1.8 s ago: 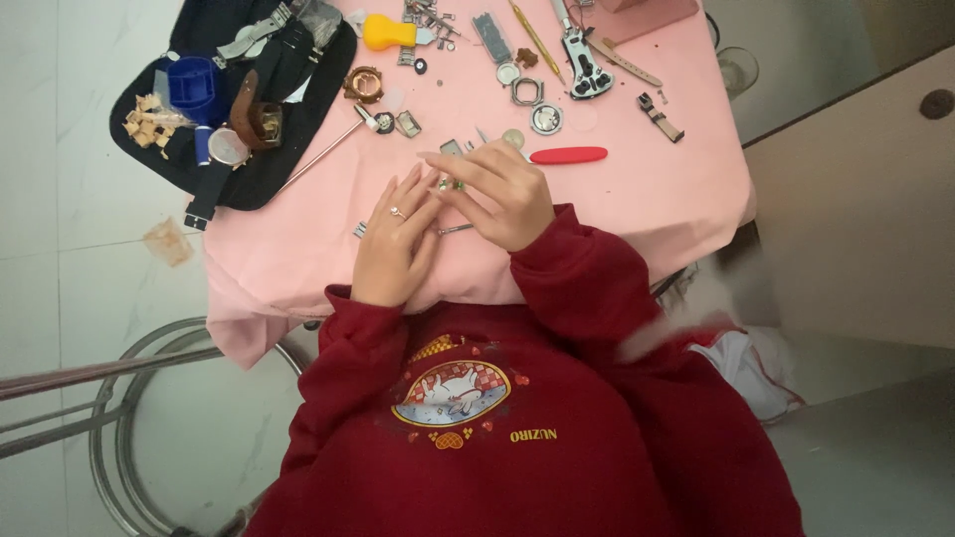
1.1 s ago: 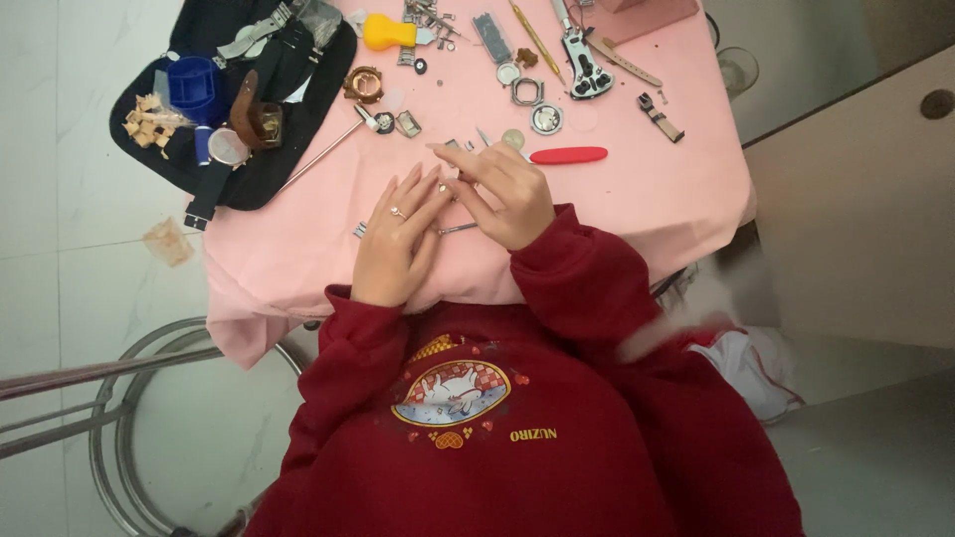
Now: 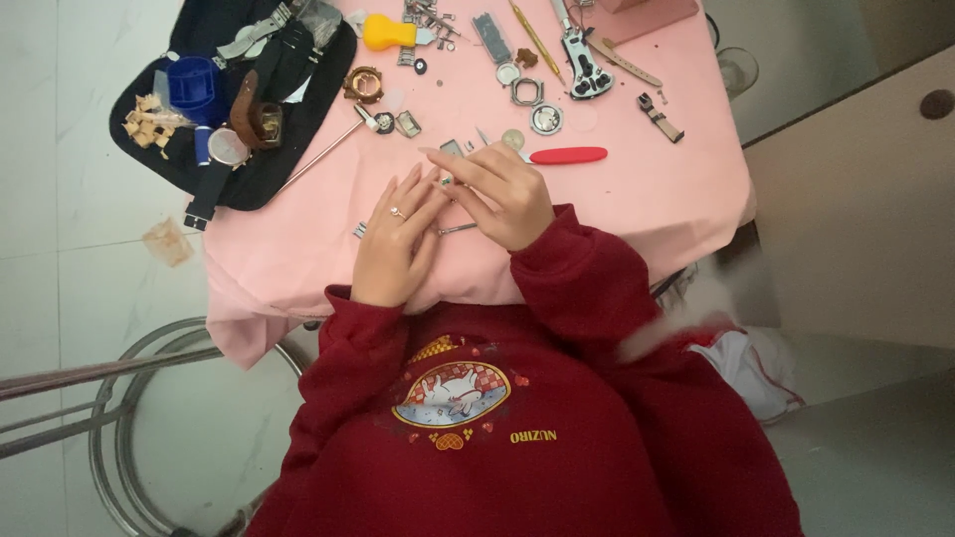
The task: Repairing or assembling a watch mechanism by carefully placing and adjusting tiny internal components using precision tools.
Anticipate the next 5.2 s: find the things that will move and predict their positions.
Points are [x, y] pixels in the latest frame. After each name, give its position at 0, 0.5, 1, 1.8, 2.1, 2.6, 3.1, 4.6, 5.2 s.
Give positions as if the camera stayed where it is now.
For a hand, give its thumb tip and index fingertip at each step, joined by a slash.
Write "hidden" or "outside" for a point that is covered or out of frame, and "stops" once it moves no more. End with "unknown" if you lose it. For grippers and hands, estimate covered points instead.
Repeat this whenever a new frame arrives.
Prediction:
left hand: [432, 224]/[454, 192] [431, 224]/[453, 192] [432, 225]/[452, 193] [430, 224]/[455, 189] [429, 223]/[458, 187] [428, 219]/[436, 169] [430, 219]/[454, 180] [431, 223]/[457, 188] [434, 224]/[456, 189]
right hand: [447, 181]/[434, 153] [444, 181]/[430, 154] [440, 188]/[424, 162] [450, 179]/[434, 152] [452, 172]/[438, 145] [448, 172]/[437, 142] [466, 158]/[456, 130] [453, 173]/[433, 154] [446, 177]/[429, 143]

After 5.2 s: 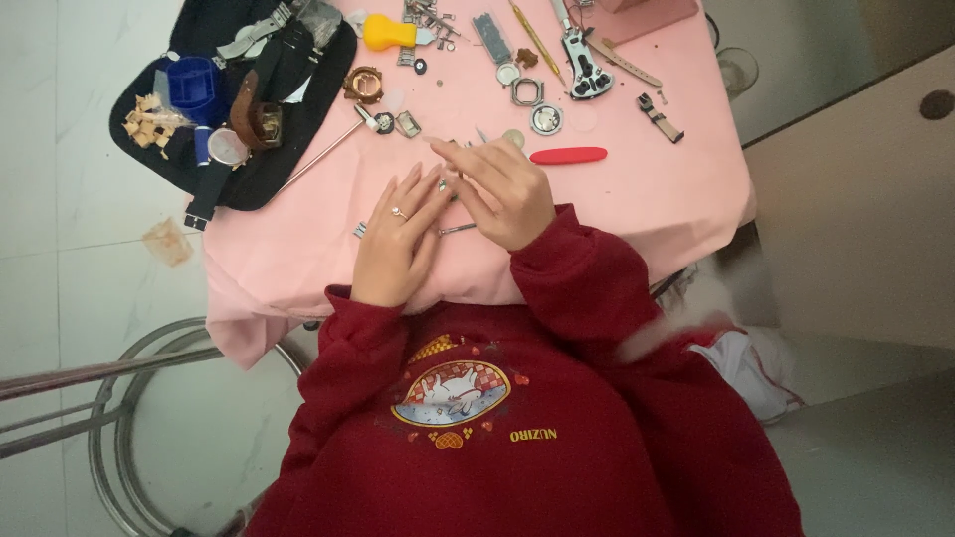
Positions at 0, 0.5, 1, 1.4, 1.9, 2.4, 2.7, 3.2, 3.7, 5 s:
right hand: [446, 176]/[429, 142] [456, 163]/[434, 139] [455, 164]/[437, 136] [459, 161]/[449, 131] [460, 163]/[448, 130] [457, 164]/[444, 137] [448, 171]/[440, 134] [451, 169]/[443, 126] [456, 163]/[453, 122] [453, 168]/[447, 132]

